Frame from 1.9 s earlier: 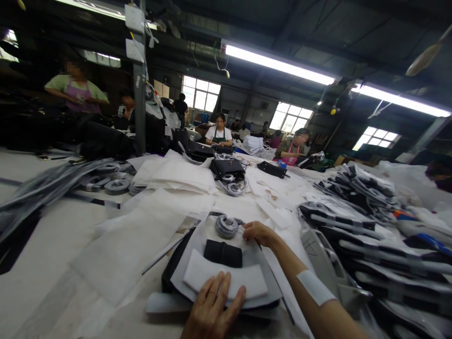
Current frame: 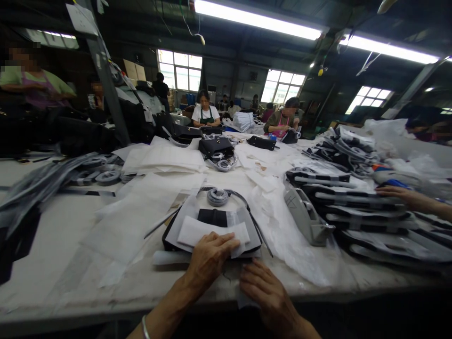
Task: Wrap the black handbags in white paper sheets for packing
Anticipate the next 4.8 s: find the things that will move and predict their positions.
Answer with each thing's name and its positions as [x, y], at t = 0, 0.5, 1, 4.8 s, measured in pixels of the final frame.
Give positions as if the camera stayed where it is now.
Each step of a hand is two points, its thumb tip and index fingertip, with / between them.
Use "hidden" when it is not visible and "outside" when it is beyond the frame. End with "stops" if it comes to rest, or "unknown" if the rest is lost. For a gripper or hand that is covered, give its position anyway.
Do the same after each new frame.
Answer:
narrow translucent paper strip: [246, 292] [254, 285] [235, 234] hidden
left hand: [231, 249]/[240, 242] [232, 251]/[241, 245] [231, 253]/[231, 237] unknown
right hand: [255, 296]/[239, 289] [248, 280]/[241, 284] [236, 229]/[237, 238] unknown

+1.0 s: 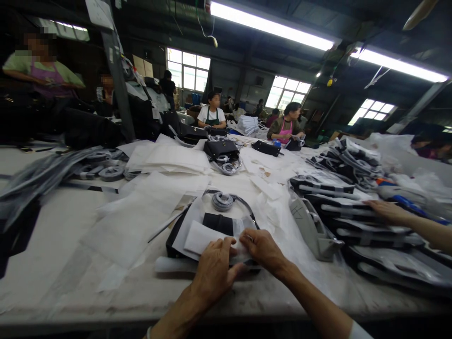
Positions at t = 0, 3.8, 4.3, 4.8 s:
narrow translucent paper strip: [239, 241] hidden [239, 229] [239, 229]

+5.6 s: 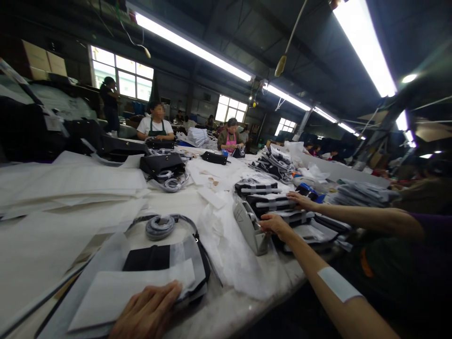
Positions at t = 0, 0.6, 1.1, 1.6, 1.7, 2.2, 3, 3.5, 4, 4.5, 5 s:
black handbag with coiled strap: [138, 275] [138, 276] [140, 281] [137, 284] [138, 284] [137, 281] [142, 280] [137, 282] [139, 284] [137, 286] [135, 285]
white paper wrapping sheet: [131, 282] [137, 283] [142, 285] [137, 289] [138, 289] [137, 287] [142, 285] [139, 284] [139, 291] stops
narrow translucent paper strip: [178, 262] [178, 262] [175, 262] [169, 271] [168, 272] [161, 283] [162, 267] stops
left hand: [168, 306]/[180, 286] [165, 302]/[182, 287] [173, 301]/[181, 289] [171, 303]/[181, 285] [172, 304]/[181, 285] [168, 305]/[180, 289] [174, 303]/[181, 289] [147, 310]/[150, 291] [106, 335]/[121, 302] [65, 330]/[76, 330] [49, 329]/[63, 327]

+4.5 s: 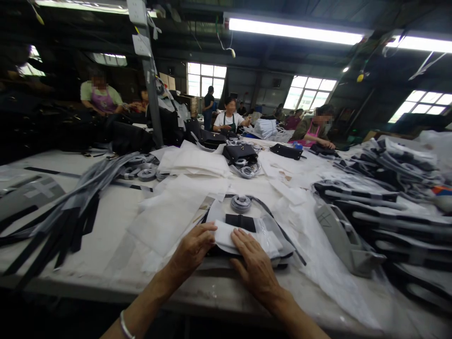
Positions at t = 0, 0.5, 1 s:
left hand: [210, 238]/[215, 241] [204, 233]/[208, 236] [201, 242]/[212, 236]

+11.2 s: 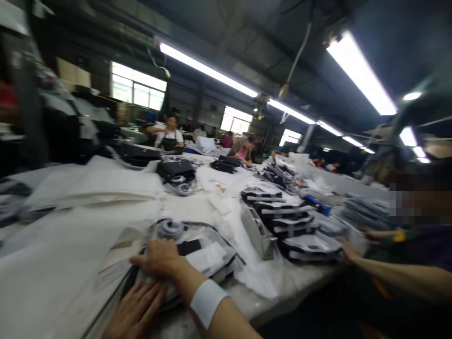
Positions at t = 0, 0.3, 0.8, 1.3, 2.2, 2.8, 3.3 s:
black handbag with coiled strap: [187, 262] [177, 269] [176, 268] [176, 267] [179, 267] [174, 269] [176, 269]
white paper wrapping sheet: [194, 261] [177, 273] [177, 271] [177, 271] [181, 268] [174, 273] [178, 272]
narrow translucent paper strip: hidden [154, 264] [177, 241] [163, 235] [161, 275] [170, 296] [166, 287]
left hand: [150, 316]/[166, 296] [149, 314]/[165, 292] [150, 316]/[165, 292] [149, 316]/[164, 293] [151, 312]/[164, 287] [150, 315]/[166, 291] [152, 311]/[168, 291]
right hand: [124, 267]/[143, 253] [145, 245]/[146, 245] [194, 236]/[188, 238] [159, 222]/[162, 228] [158, 303]/[159, 312] [161, 254]/[157, 255] [178, 258]/[179, 262]

